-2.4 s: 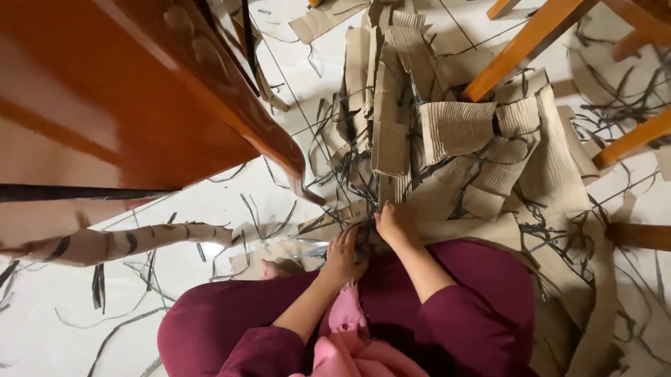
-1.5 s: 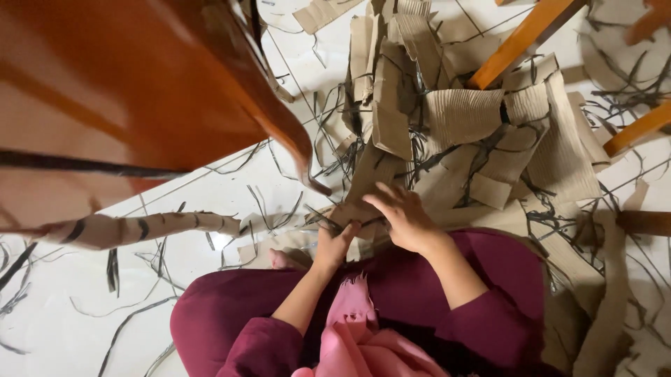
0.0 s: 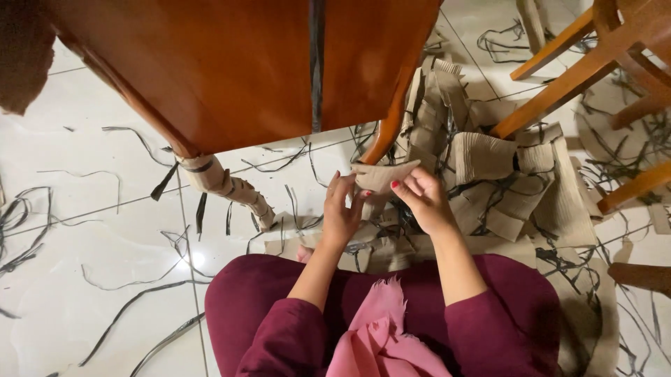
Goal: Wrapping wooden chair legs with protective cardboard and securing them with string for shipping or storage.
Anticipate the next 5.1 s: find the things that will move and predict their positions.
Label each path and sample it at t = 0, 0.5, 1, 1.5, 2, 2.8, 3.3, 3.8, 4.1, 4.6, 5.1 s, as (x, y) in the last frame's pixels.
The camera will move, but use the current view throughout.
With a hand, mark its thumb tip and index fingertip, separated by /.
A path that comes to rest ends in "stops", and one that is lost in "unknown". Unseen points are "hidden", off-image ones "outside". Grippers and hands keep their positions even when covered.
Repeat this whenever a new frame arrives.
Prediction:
corrugated cardboard piece: (382, 178) (387, 157) (375, 155) (410, 153) (363, 220) (393, 191) (396, 158) (348, 188) (338, 190) (339, 197) (368, 233)
left hand: (369, 192)/(359, 179) (372, 185)/(366, 173) (357, 176)/(356, 171) (388, 210)/(378, 192) (391, 218)/(388, 212) (392, 223)/(393, 220) (415, 185)/(371, 142) (372, 199)/(351, 170) (362, 202)/(348, 180) (368, 206)/(352, 189) (387, 243)/(381, 226)
right hand: (391, 184)/(392, 171) (402, 141)/(412, 149) (383, 143)/(410, 126) (431, 140)/(447, 135) (420, 228)/(419, 233) (421, 206)/(425, 196) (404, 170)/(410, 169) (385, 224)/(389, 226) (380, 222)/(385, 224) (416, 250)/(423, 259) (480, 224)/(483, 227)

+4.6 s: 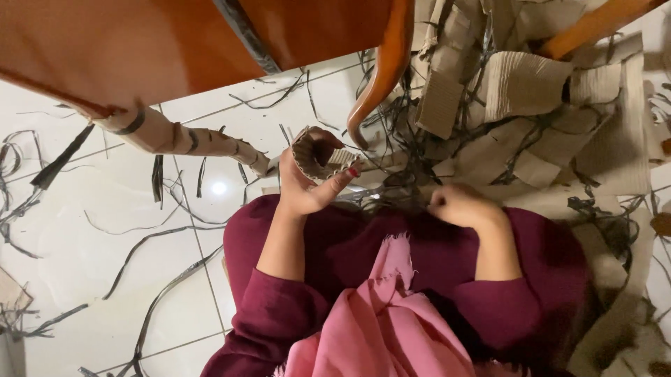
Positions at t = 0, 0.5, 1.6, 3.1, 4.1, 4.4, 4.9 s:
corrugated cardboard piece: (323, 159) (369, 200) (516, 172) (381, 163) (385, 87) (380, 75) (397, 65)
black plastic string: hidden hidden (446, 143) (493, 88) (428, 73) (415, 74) (420, 93)
left hand: (358, 171)/(340, 148) (382, 215)/(376, 193) (492, 172)/(493, 184) (405, 179)/(386, 144) (379, 84)/(361, 39) (379, 88)/(348, 65) (419, 73)/(386, 38)
right hand: (424, 206)/(432, 214) (505, 180)/(508, 185) (434, 158)/(449, 140) (491, 104)/(477, 101) (406, 80)/(405, 98) (414, 68)/(410, 92) (419, 71)/(436, 50)

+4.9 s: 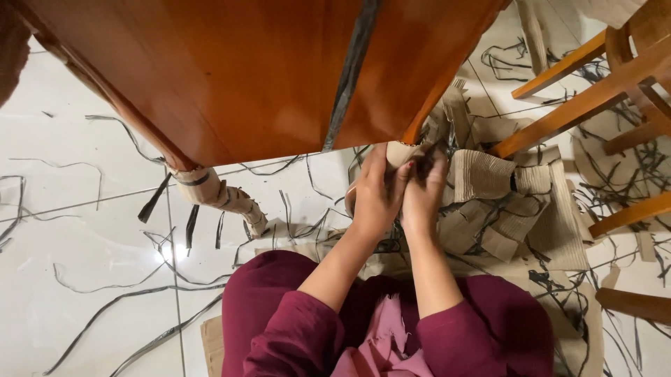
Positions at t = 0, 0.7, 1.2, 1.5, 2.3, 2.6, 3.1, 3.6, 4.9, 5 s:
corrugated cardboard piece: (399, 156) (393, 165) (380, 167) (376, 168) (370, 166) (368, 167) (370, 163) (355, 179) stops
black plastic string: (412, 176) (418, 196) (403, 213) (397, 196) (381, 151) (398, 167) (414, 168) (420, 186) (425, 177) (419, 165)
left hand: (413, 162)/(390, 137) (391, 155)/(397, 137) (381, 146)/(385, 136) (393, 144)/(400, 131) (379, 162)/(380, 160) (388, 187)/(401, 192) (406, 182)/(416, 182) (406, 168)/(410, 176) (414, 178)/(418, 177) (412, 176)/(416, 177)
right hand: (410, 160)/(422, 147) (429, 137)/(432, 132) (436, 141)/(410, 145) (430, 137)/(411, 138) (391, 159)/(409, 132) (394, 162)/(412, 131) (425, 173)/(424, 151) (428, 193)/(436, 189) (420, 178)/(437, 150) (414, 170)/(417, 169)

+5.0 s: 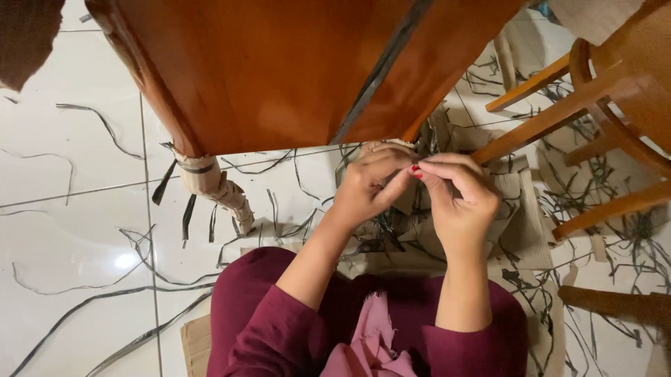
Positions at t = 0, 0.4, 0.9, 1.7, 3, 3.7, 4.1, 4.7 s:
black plastic string: (421, 159) (409, 154) (410, 155) (403, 156) (395, 151) (388, 151) (394, 148) (410, 153)
left hand: (415, 170)/(418, 171) (416, 158)/(413, 160) (405, 173)/(405, 155) (406, 165)/(401, 160) (371, 147)/(367, 143) (365, 147)/(354, 151) (394, 156)/(389, 150) (411, 151)/(408, 149)
right hand: (418, 164)/(420, 163) (441, 163)/(417, 162) (429, 159)/(417, 167) (426, 156)/(410, 170) (410, 166)/(401, 176) (425, 154)/(413, 169) (421, 159)/(404, 174) (421, 178)/(417, 180)

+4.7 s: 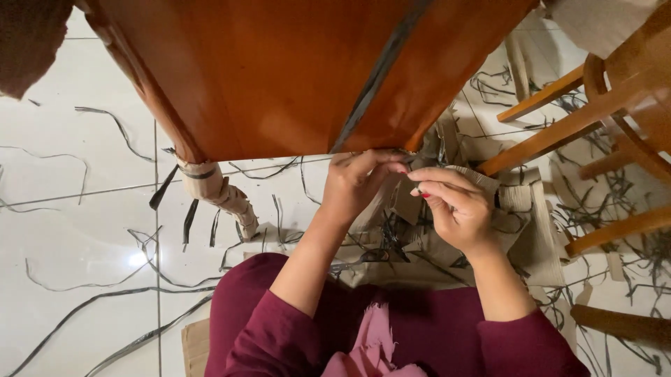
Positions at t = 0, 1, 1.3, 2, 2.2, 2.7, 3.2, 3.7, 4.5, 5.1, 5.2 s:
black plastic string: (412, 163) (412, 161) (406, 156) (399, 160) (401, 158) (402, 158) (404, 159) (414, 164) stops
black plastic string: hidden hidden hidden hidden hidden hidden hidden (379, 256) (374, 254) (384, 254) (405, 240)
left hand: (410, 162)/(407, 160) (401, 154)/(403, 152) (401, 165)/(398, 146) (396, 165)/(375, 161) (399, 171)/(377, 162) (396, 166)/(368, 152) (383, 159)/(355, 163) (370, 273)/(370, 250) (376, 283)/(371, 268) (401, 226)/(394, 237) (391, 240)/(387, 254)
right hand: (421, 190)/(416, 192) (414, 162)/(403, 166) (417, 156)/(408, 160) (408, 163)/(402, 166) (411, 165)/(406, 167) (407, 165)/(406, 169) (422, 160)/(426, 157) (398, 266)/(398, 249) (378, 244)/(374, 233) (404, 260)/(394, 251) (420, 246)/(415, 232)

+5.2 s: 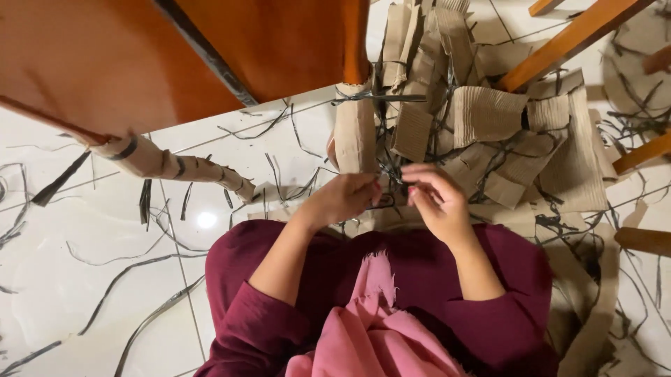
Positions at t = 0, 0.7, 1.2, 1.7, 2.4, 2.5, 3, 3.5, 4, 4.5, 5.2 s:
corrugated cardboard piece: (354, 131) (353, 125) (350, 131) (345, 126) (349, 124) (345, 123) (338, 122) (348, 114) (327, 128) stops
black plastic string: (392, 186) (423, 147) (371, 134) (332, 115) (314, 134) (313, 137) (325, 129) (366, 146) (379, 144) (357, 145) (313, 145)
left hand: (377, 189)/(375, 203) (388, 143)/(336, 117) (355, 143)/(336, 124) (340, 119)/(338, 117) (343, 114)/(344, 102) (343, 115)/(340, 106) (335, 122)/(331, 111) (351, 142)/(356, 146) (346, 140)/(363, 139) (350, 137)/(366, 139) (315, 120)/(327, 123)
right hand: (410, 191)/(401, 177) (425, 156)/(417, 159) (382, 127)/(382, 121) (369, 131)/(361, 119) (375, 127)/(369, 114) (371, 120)/(372, 104) (359, 139)/(364, 123) (367, 130)/(355, 127) (360, 166)/(350, 168) (362, 146)/(359, 137) (343, 145)/(324, 152)

